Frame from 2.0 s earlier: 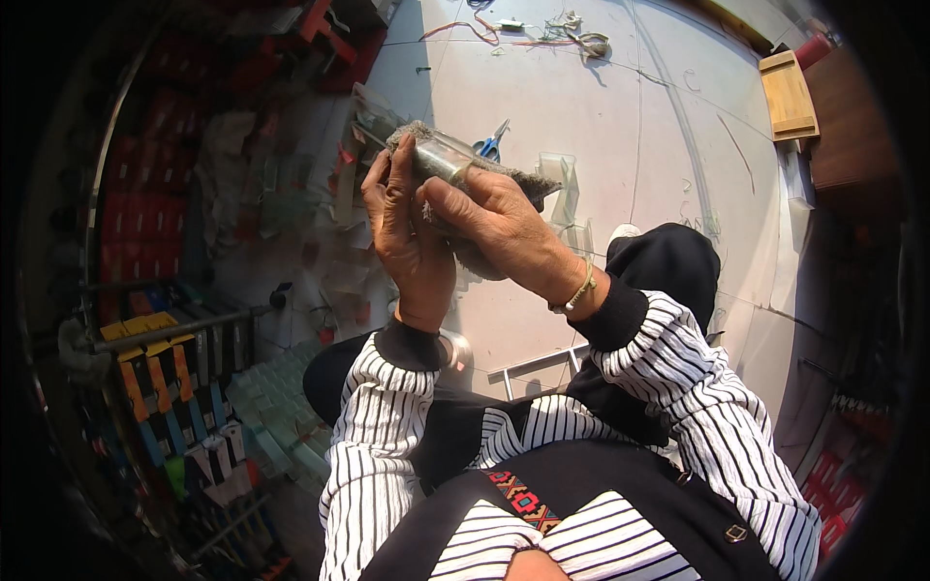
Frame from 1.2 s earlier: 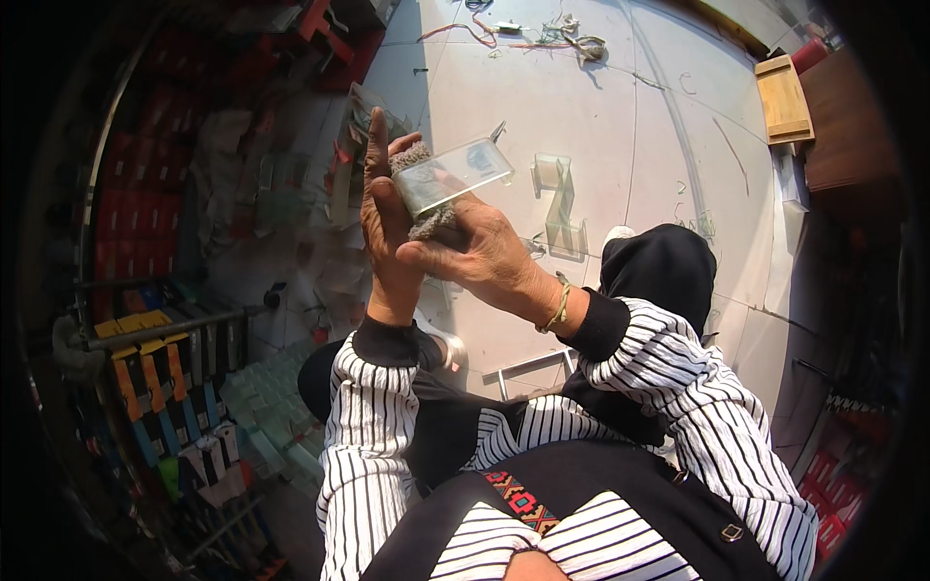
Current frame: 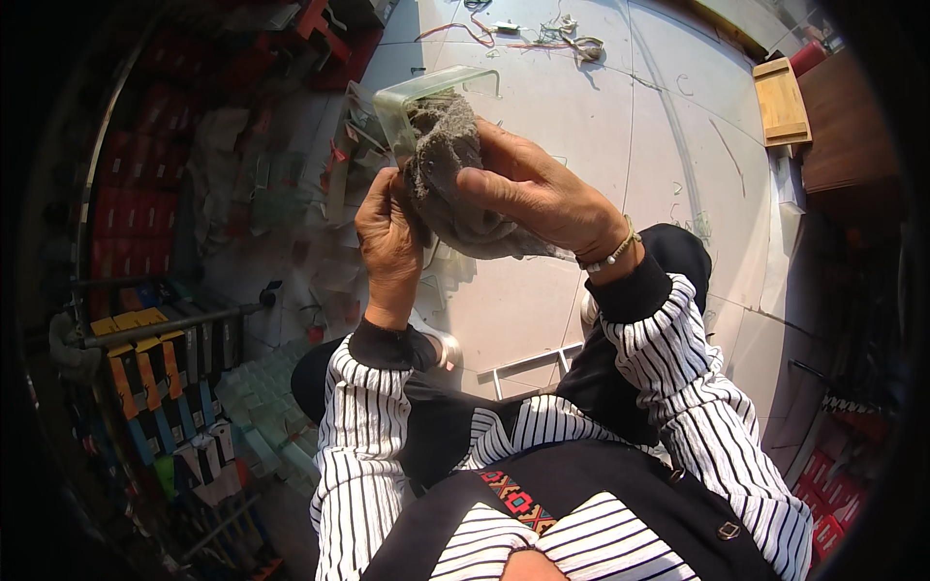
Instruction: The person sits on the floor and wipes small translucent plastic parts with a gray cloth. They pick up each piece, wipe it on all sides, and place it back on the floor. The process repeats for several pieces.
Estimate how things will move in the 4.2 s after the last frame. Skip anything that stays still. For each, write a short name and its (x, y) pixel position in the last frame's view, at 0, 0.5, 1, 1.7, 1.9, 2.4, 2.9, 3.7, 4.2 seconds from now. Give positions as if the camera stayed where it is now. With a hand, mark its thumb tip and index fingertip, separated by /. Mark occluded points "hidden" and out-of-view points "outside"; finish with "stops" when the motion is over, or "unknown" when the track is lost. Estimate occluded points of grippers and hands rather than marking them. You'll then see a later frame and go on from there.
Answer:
gray cloth: (453, 182) (469, 155) (473, 183) (489, 162) (525, 173) (493, 153) (489, 154) (473, 191) (500, 159)
translucent bent plastic stand: (404, 128) (467, 169) (464, 147) (494, 207) (518, 211) (500, 181) (496, 178) (463, 142) (495, 168)
left hand: (410, 182)/(426, 171) (443, 195)/(449, 178) (443, 201)/(458, 180) (437, 170)/(457, 157) (491, 191)/(496, 187) (489, 203)/(502, 216) (499, 213)/(501, 223) (475, 208)/(487, 214) (499, 230)/(504, 239)
right hand: (466, 177)/(424, 130) (456, 142)/(454, 121) (438, 195)/(443, 143) (501, 110)/(491, 104) (539, 89)/(532, 86) (491, 129)/(488, 110) (492, 127)/(500, 111) (457, 185)/(460, 181) (485, 149)/(481, 152)

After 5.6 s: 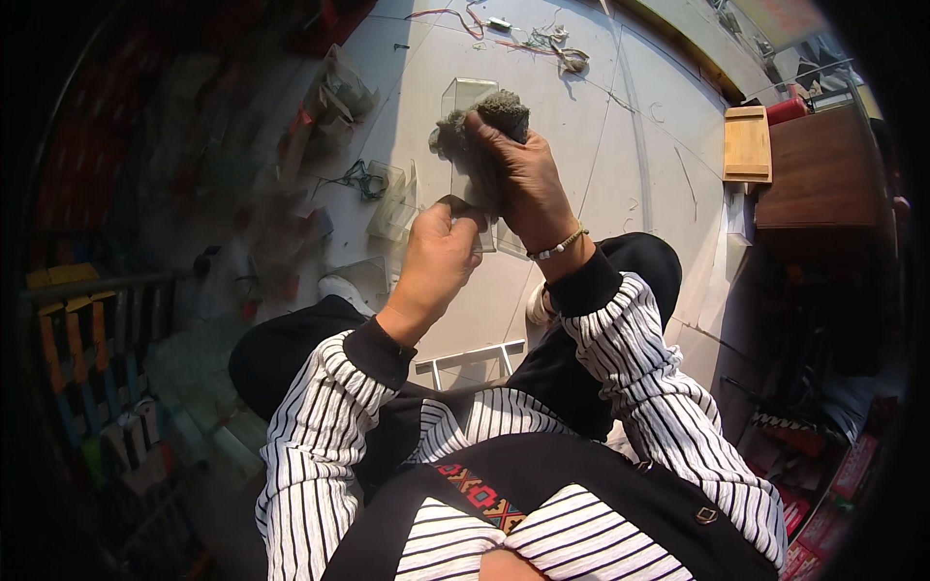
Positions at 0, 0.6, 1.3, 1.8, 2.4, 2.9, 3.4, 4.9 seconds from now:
gray cloth: (480, 142) (451, 259) (424, 267) (397, 187) (409, 193) (418, 166) (554, 87) (492, 113)
translucent bent plastic stand: (465, 153) (435, 242) (397, 191) (278, 120) (283, 116) (275, 142) (478, 115) (446, 154)
left hand: (476, 212)/(482, 218) (423, 80)/(454, 87) (382, 91)/(385, 111) (310, 115)/(357, 125) (288, 115)/(365, 122) (171, 142)/(254, 109) (509, 285)/(495, 250) (468, 205)/(468, 198)
right hand: (478, 117)/(464, 122) (415, 168)/(403, 157) (393, 258)/(387, 250) (382, 217)/(386, 187) (379, 185)/(400, 160) (478, 98)/(412, 117) (534, 32)/(527, 23) (514, 62)/(484, 73)

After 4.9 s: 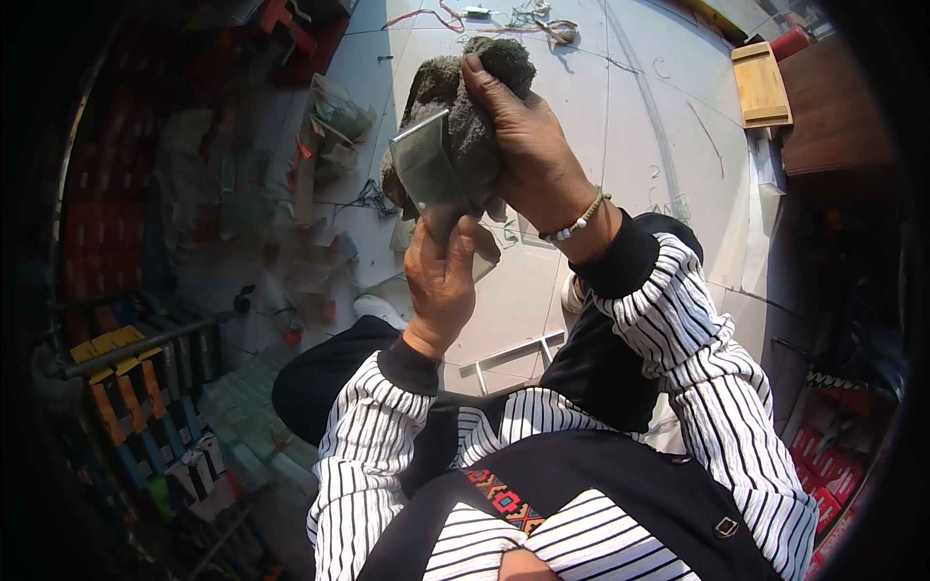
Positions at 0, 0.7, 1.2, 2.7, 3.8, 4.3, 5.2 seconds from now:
gray cloth: (462, 123) (405, 171) (422, 178) (452, 171) (429, 156) (434, 190) (447, 182)
translucent bent plastic stand: (433, 171) (467, 252) (379, 153) (467, 269) (420, 173) (444, 144) (435, 148)
left hand: (465, 220)/(466, 210) (450, 221)/(463, 215) (417, 199)/(434, 185) (473, 233)/(487, 222) (467, 216)/(475, 200) (464, 228)/(468, 210) (460, 224)/(468, 199)
right hand: (467, 65)/(445, 82) (414, 116)/(397, 83) (417, 127)/(424, 117) (441, 96)/(428, 95) (448, 104)/(430, 100) (438, 141)/(418, 146) (442, 135)/(426, 146)

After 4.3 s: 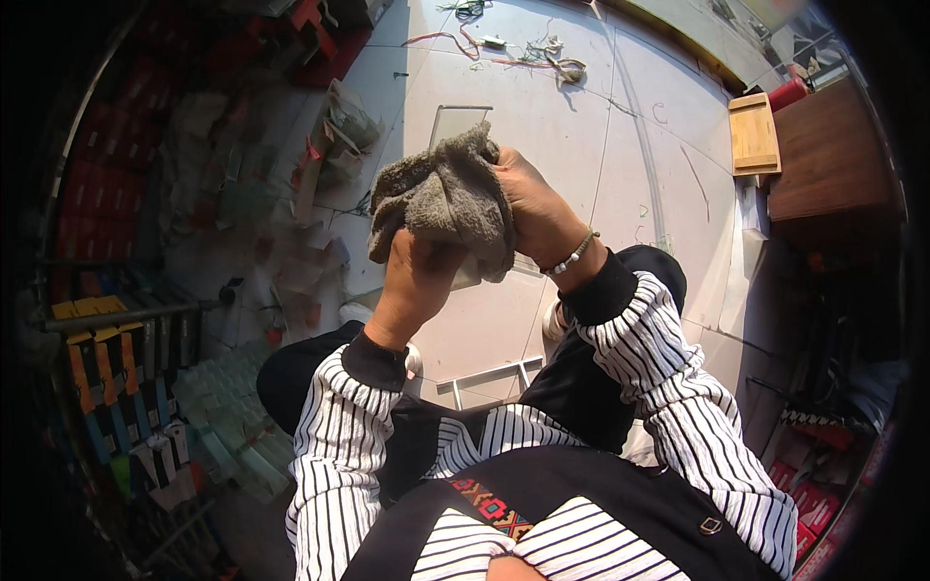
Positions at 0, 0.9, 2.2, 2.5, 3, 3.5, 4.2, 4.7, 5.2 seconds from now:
gray cloth: (445, 200) (456, 195) (505, 153) (488, 174) (497, 163) (448, 198) (503, 181) (436, 214) (487, 186)
translucent bent plastic stand: (458, 160) (448, 163) (473, 208) (490, 140) (497, 142) (460, 108) (480, 135) (437, 122) (465, 129)
left hand: (466, 240)/(471, 225) (461, 237)/(471, 215) (486, 246)/(474, 232) (467, 241)/(467, 215) (475, 237)/(469, 216) (435, 213)/(427, 187) (470, 254)/(462, 236) (406, 196)/(404, 166) (450, 239)/(446, 226)
right hand: (455, 155)/(435, 158) (458, 151)/(442, 159) (534, 108)/(527, 101) (523, 124)/(500, 123) (526, 102)/(503, 105) (453, 169)/(429, 169) (507, 116)/(479, 126) (427, 210)/(415, 202) (484, 136)/(467, 142)

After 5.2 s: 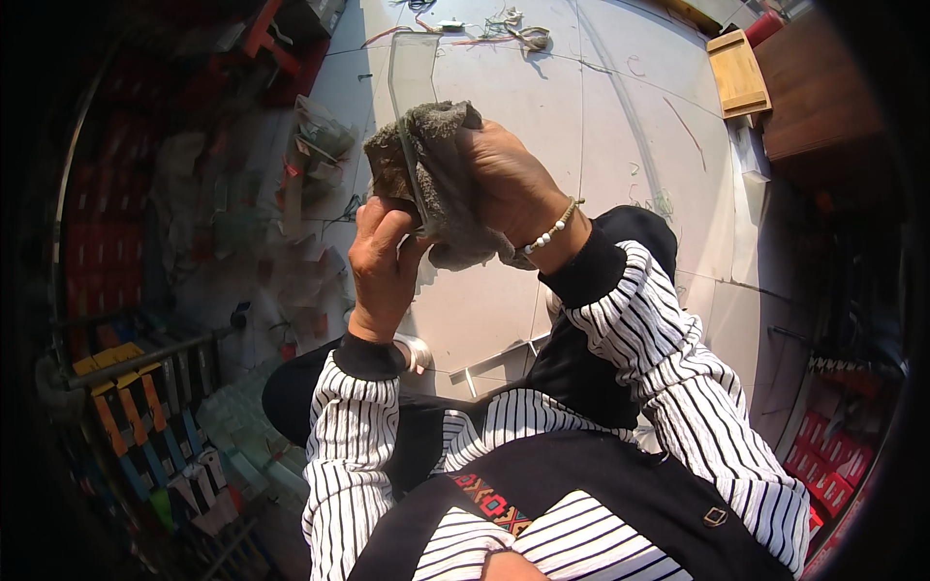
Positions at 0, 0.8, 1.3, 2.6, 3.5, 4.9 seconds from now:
gray cloth: (436, 177) (388, 205) (393, 199) (411, 263) (444, 252) (446, 192)
translucent bent plastic stand: (413, 123) (361, 132) (373, 149) (343, 211) (398, 189) (333, 218)
left hand: (419, 235)/(411, 223) (363, 206)/(351, 179) (323, 166)/(356, 156) (332, 188)/(350, 222) (379, 225)/(344, 170) (328, 198)/(310, 205)
right hand: (422, 128)/(407, 139) (374, 192)/(363, 206) (378, 204)/(381, 198) (424, 266)/(414, 262) (450, 242)/(445, 231) (451, 173)/(453, 165)

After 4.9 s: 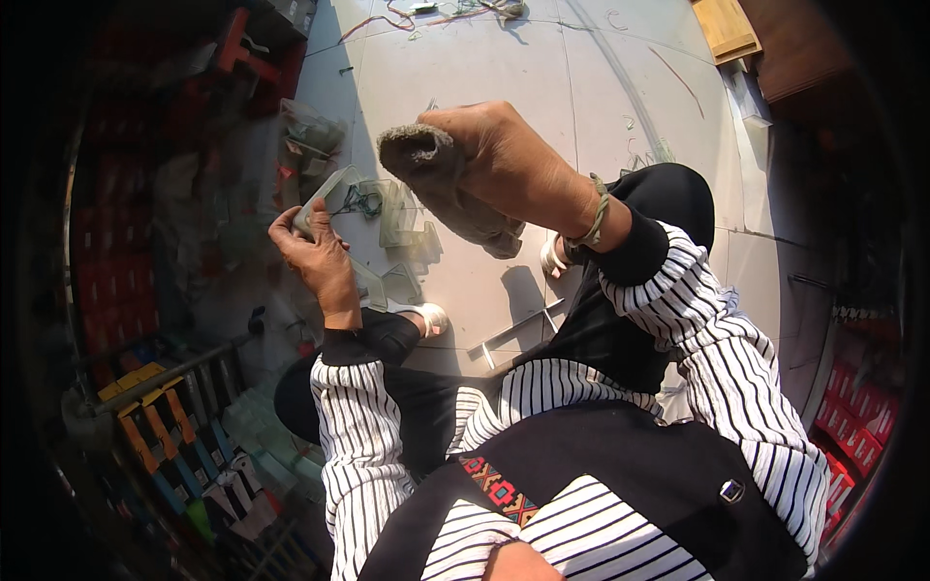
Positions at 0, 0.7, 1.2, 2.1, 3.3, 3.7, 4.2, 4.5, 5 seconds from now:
gray cloth: (436, 177) (770, 78) (805, 61) (808, 59) (844, 130) (819, 74) (819, 66) (804, 57) (809, 75)
translucent bent plastic stand: (331, 218) (475, 235) (469, 187) (461, 174) (548, 146) (567, 123) stops
left hand: (323, 200)/(307, 209) (445, 218)/(446, 236) (447, 177)/(458, 197) (443, 154)/(451, 151) (566, 174)/(544, 145) (574, 134)/(558, 101) (576, 225)/(582, 195) (594, 217)/(597, 217) (561, 300)/(549, 306)

